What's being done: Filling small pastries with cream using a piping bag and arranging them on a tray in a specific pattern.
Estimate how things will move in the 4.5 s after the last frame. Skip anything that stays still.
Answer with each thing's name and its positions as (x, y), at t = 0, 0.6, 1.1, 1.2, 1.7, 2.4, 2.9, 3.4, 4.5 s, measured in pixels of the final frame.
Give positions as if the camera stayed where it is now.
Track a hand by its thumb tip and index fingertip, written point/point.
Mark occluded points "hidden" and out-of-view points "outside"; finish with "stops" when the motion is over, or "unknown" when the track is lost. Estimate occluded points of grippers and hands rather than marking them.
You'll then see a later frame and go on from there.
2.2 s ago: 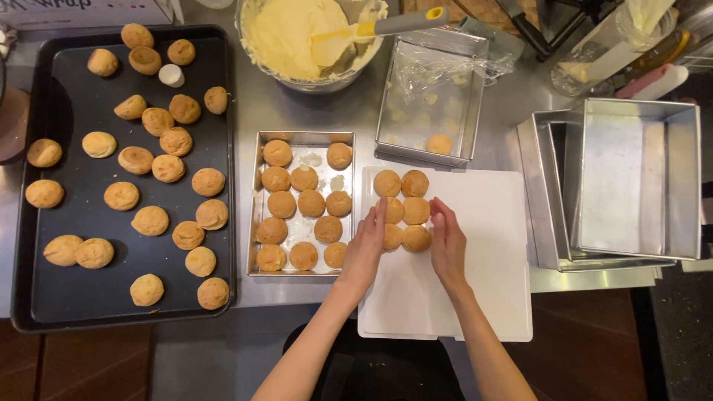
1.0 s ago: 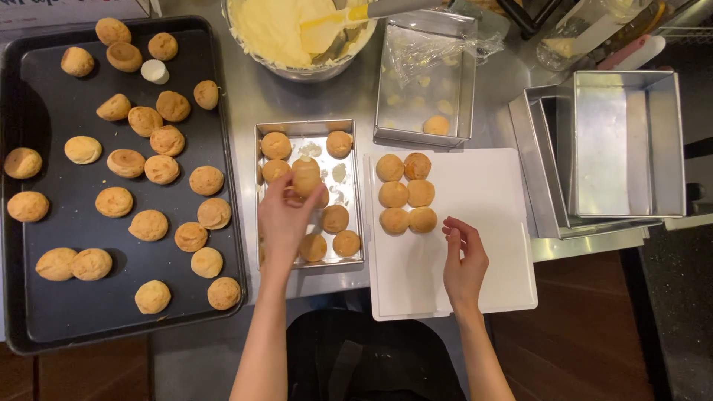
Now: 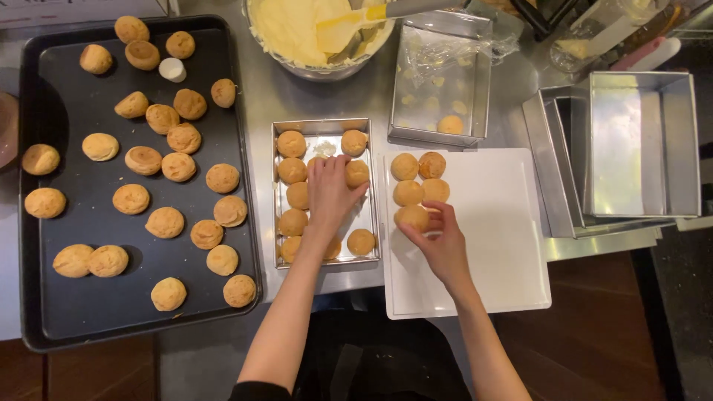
golden cream puff: (412, 219) (421, 246) (418, 245) stops
left hand: (366, 188)/(348, 161) (415, 258)/(411, 215) (417, 265)/(414, 204) (417, 263)/(413, 203) (415, 267)/(409, 206) (421, 256)/(410, 206) (423, 171)/(402, 154) (415, 174)/(406, 147) (422, 187)/(398, 163)
right hand: (400, 227)/(426, 205) (412, 259)/(434, 233) (424, 265)/(435, 241) (425, 266)/(437, 241) (452, 248)/(456, 233) (455, 230)/(456, 207) (445, 172)/(456, 153) (436, 172)/(430, 145) (437, 192)/(448, 175)

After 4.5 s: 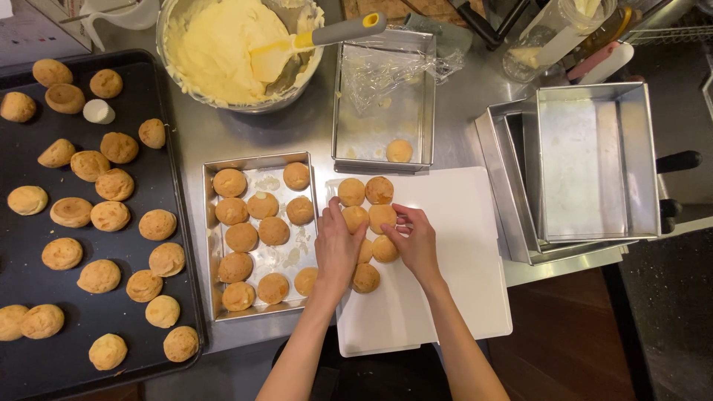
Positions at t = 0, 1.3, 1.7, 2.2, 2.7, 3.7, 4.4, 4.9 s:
golden cream puff: (308, 282) (308, 282) (308, 282) (308, 282) (308, 282) (315, 280) (391, 275) (391, 274)
left hand: (364, 224)/(337, 200) (361, 248)/(341, 227) (369, 257)/(342, 230) (350, 267)/(338, 248) (354, 287)/(348, 264) (162, 332)/(166, 310) (360, 303)/(346, 250) (359, 293)/(343, 241)
right hand: (381, 227)/(394, 207) (393, 247)/(404, 220) (379, 263)/(393, 233) (388, 282)/(398, 257) (360, 291)/(376, 266) (321, 271)/(312, 269) (392, 300)/(393, 266) (394, 296)/(406, 265)

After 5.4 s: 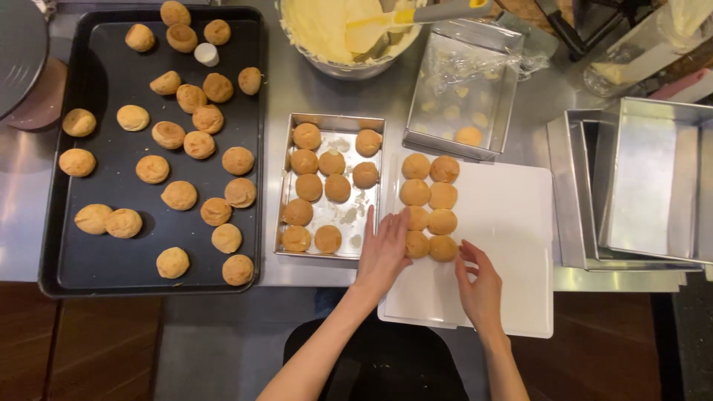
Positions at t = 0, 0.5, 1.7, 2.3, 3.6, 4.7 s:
golden cream puff: (338, 188) (338, 188) (437, 239) (443, 278) stops
golden cream puff: (304, 163) (304, 163) (309, 162) (415, 274) stops
left hand: (409, 265)/(406, 210) (258, 205)/(256, 192) (317, 165)/(306, 139) (429, 287)/(404, 264) (416, 298)/(402, 260) (199, 209)/(194, 196)
right hand: (459, 259)/(463, 242) (358, 206)/(358, 190) (419, 252)/(449, 227) (443, 296)/(449, 262) (453, 299)/(473, 275) (326, 234)/(338, 221)

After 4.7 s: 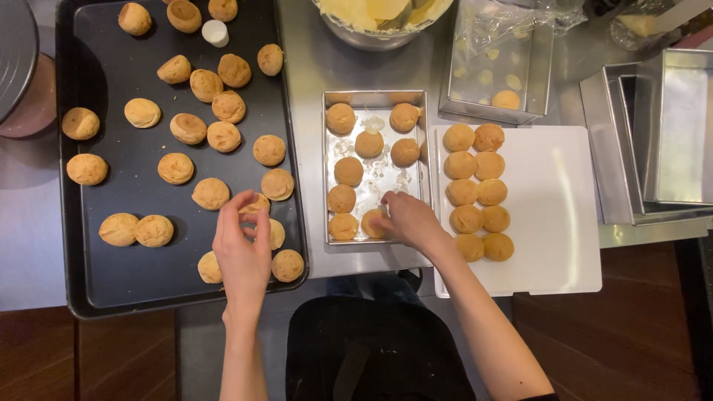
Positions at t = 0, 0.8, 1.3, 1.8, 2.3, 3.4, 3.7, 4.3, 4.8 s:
golden cream puff: (469, 247) (469, 247) (469, 247) (469, 247) (469, 247) (469, 257) (454, 288) (468, 274) (473, 277)
golden cream puff: (343, 227) (342, 228) (353, 222) (485, 283) (480, 279) (525, 267) (469, 250) stops
left hand: (261, 211)/(253, 196) (275, 214)/(272, 204) (280, 211)/(279, 201) (470, 306)/(465, 281) (478, 298)/(463, 272) (486, 275)/(464, 250) (480, 302)/(450, 275) (492, 290)/(463, 266) (485, 299)/(466, 261)
right hand: (377, 222)/(385, 206) (331, 235)/(359, 220) (340, 229)/(374, 213) (474, 292)/(490, 286) (498, 281)/(495, 270) (508, 282)/(536, 256) (464, 265)/(479, 240) (521, 266)/(528, 248) (501, 291)/(495, 277)

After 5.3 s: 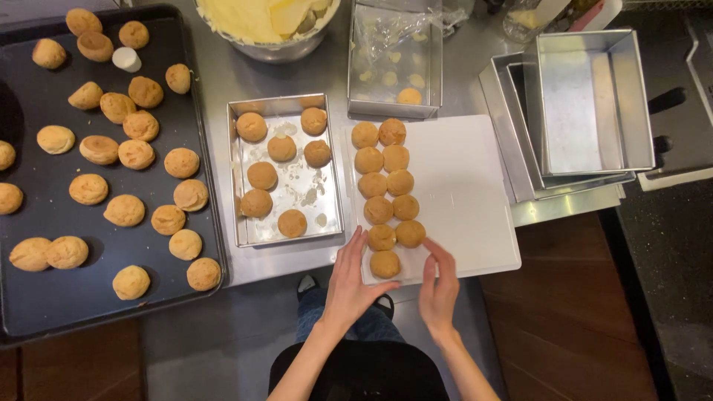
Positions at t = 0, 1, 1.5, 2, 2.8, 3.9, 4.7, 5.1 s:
golden cream puff: (292, 224) (292, 224) (292, 224) (292, 224) (292, 224) (420, 261) stops
golden cream puff: (262, 176) (262, 176) (262, 176) (262, 176) (267, 160) (460, 262) (444, 265) (447, 235)
left hand: (398, 283)/(365, 230) (370, 125)/(364, 119) (293, 200)/(293, 178) (144, 291)/(133, 277) (175, 279)/(173, 263) (418, 275)/(418, 242) (393, 285)/(372, 246) (419, 280)/(386, 225)
right hand: (432, 257)/(425, 241) (392, 130)/(392, 116) (302, 124)/(303, 112) (240, 140)/(250, 115) (267, 182)/(263, 151) (454, 261)/(464, 254) (442, 263)/(451, 256) (435, 239)/(456, 224)

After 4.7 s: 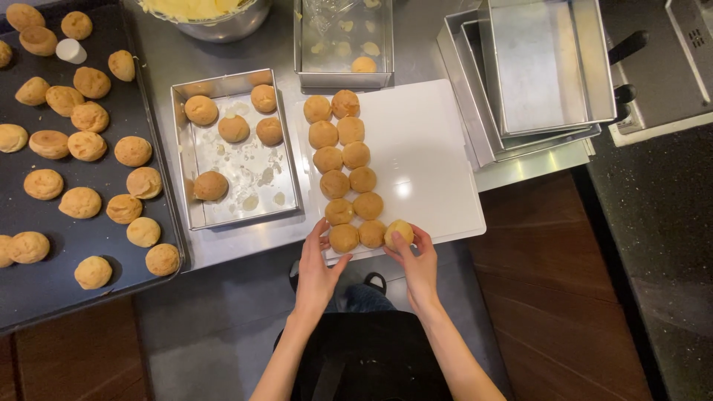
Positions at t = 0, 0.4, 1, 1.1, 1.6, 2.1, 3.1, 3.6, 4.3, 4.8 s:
golden cream puff: (399, 235) (402, 205) (396, 200) (397, 201) (395, 202) (395, 202) (395, 202) (395, 202) hidden hidden
cream puff with a dab of cream: (233, 128) (233, 128) (233, 128) (233, 128) (233, 128) (231, 128) (233, 168) (328, 193) (377, 182) (367, 176)
left hand: (348, 258)/(323, 220) (374, 252)/(332, 198) (376, 248)/(332, 198) (376, 250)/(332, 199) (232, 144)/(216, 130) (243, 139)/(212, 109) (226, 181)/(216, 140) (114, 179)/(172, 166) (210, 18)/outside (228, 75)/(199, 37)
right hand: (394, 232)/(407, 226) (388, 209)/(411, 192) (392, 219)/(406, 187) (393, 220)/(406, 187) (389, 172)/(394, 159) (267, 152)/(267, 141) (249, 168)/(241, 160) (341, 190)/(320, 182) (390, 191)/(377, 175) (375, 189)/(367, 164)

